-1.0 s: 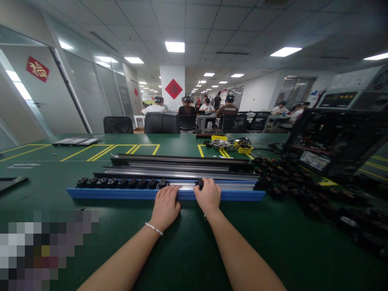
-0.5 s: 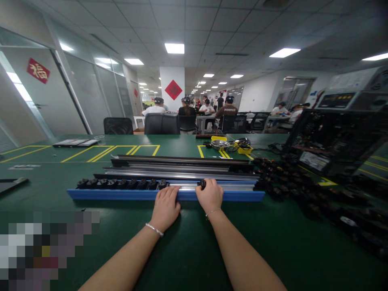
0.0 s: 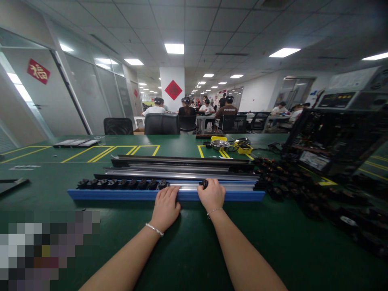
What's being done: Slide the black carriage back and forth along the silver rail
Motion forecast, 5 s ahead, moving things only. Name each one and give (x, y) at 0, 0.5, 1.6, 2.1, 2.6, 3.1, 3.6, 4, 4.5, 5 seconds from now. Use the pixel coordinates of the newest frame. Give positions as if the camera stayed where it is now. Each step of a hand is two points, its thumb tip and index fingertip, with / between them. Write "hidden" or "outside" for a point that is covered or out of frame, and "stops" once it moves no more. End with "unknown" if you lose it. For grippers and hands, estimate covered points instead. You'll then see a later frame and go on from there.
black roller carriage: (204, 184) (206, 184) (207, 185) (210, 185) (213, 185) (216, 185) (221, 185) (222, 185) (225, 186) (228, 185)
right hand: (204, 186)/(205, 182) (205, 185)/(207, 182) (205, 186)/(207, 182) (209, 186)/(211, 182) (212, 185)/(214, 183) (215, 185)/(216, 182) (220, 185)/(221, 181) (220, 186)/(222, 184) (223, 186)/(225, 185) (226, 186)/(229, 186)

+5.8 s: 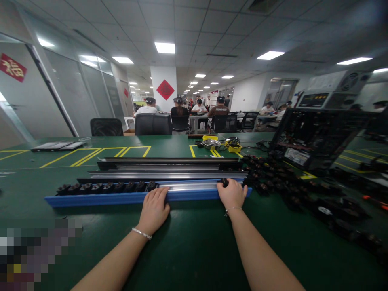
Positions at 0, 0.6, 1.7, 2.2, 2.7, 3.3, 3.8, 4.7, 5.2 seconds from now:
black roller carriage: (224, 183) (228, 183) (235, 184) (238, 183) (239, 183) (245, 183) (247, 183) (256, 184) (284, 190)
right hand: (222, 184)/(224, 183) (226, 185)/(228, 182) (233, 184)/(235, 182) (235, 184)/(238, 181) (237, 184)/(240, 180) (242, 183)/(244, 181) (245, 183)/(247, 180) (253, 183)/(255, 180) (279, 191)/(287, 187)

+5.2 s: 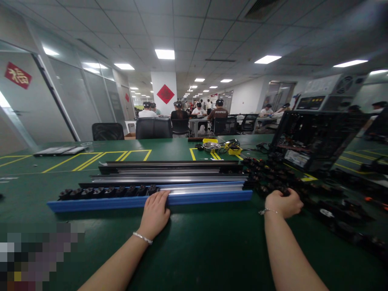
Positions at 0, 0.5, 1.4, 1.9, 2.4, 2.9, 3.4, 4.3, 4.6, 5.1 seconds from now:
black roller carriage: (153, 190) (153, 190) (153, 190) (156, 190) (157, 190) (160, 190) (163, 190) (167, 190) (169, 190) (171, 189)
left hand: (165, 207)/(170, 191) (164, 205)/(170, 192) (161, 199)/(159, 188) (162, 200)/(161, 189) (163, 201)/(161, 189) (165, 201)/(165, 189) (167, 202)/(168, 190) (165, 202)/(161, 189) (166, 203)/(163, 189) (167, 204)/(166, 189)
right hand: (280, 194)/(288, 190) (287, 200)/(300, 197) (240, 187)/(239, 181) stops

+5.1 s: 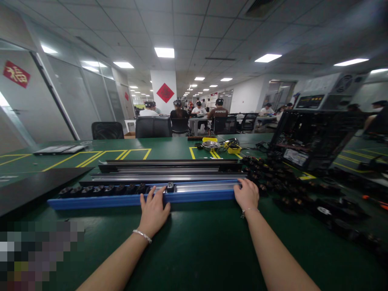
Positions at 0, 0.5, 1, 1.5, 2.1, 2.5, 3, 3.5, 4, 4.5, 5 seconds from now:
black roller carriage: (170, 188) (172, 187) (175, 188) (177, 188) (179, 187) (180, 187) (182, 187) (184, 187) (186, 187) (189, 186) (191, 186)
left hand: (166, 202)/(165, 187) (166, 203)/(167, 188) (168, 204)/(171, 189) (170, 206)/(174, 189) (171, 207)/(175, 189) stops
right hand: (238, 185)/(237, 180) (214, 189)/(211, 181) (189, 205)/(183, 191) (188, 205)/(181, 191) (188, 204)/(182, 191) (189, 202)/(183, 190) (192, 202)/(186, 190) (194, 202)/(188, 190) (196, 202)/(190, 190) (198, 201)/(192, 190) (200, 199)/(193, 191)

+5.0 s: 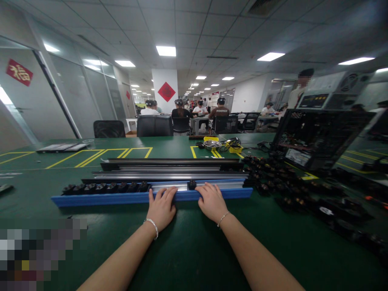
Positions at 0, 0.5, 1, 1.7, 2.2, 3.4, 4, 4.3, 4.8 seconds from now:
black roller carriage: (192, 185) (194, 185) (195, 185) (198, 185) (199, 185) (203, 185) (205, 185) (206, 185) (208, 184)
right hand: (201, 198)/(195, 189) (203, 197)/(196, 189) (206, 196)/(199, 190) (208, 195)/(201, 190) (209, 195)/(202, 190) (215, 194)/(207, 190) (218, 194)/(209, 190) (219, 194)/(210, 190) (221, 193)/(212, 190)

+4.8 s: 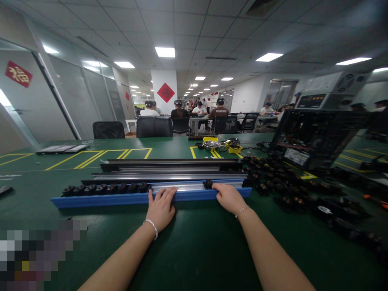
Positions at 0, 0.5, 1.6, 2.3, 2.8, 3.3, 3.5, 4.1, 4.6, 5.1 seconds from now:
black roller carriage: (208, 184) (209, 184) (214, 185) (216, 184) (218, 184) (221, 184) (222, 184) (223, 184) (226, 183) (231, 183)
right hand: (220, 193)/(212, 190) (221, 192)/(213, 190) (225, 190)/(219, 190) (226, 190)/(220, 190) (226, 187)/(222, 188) (218, 185)/(220, 182) (219, 184)/(221, 182) (220, 184)/(222, 182) (224, 184)/(226, 181) (229, 184)/(230, 181)

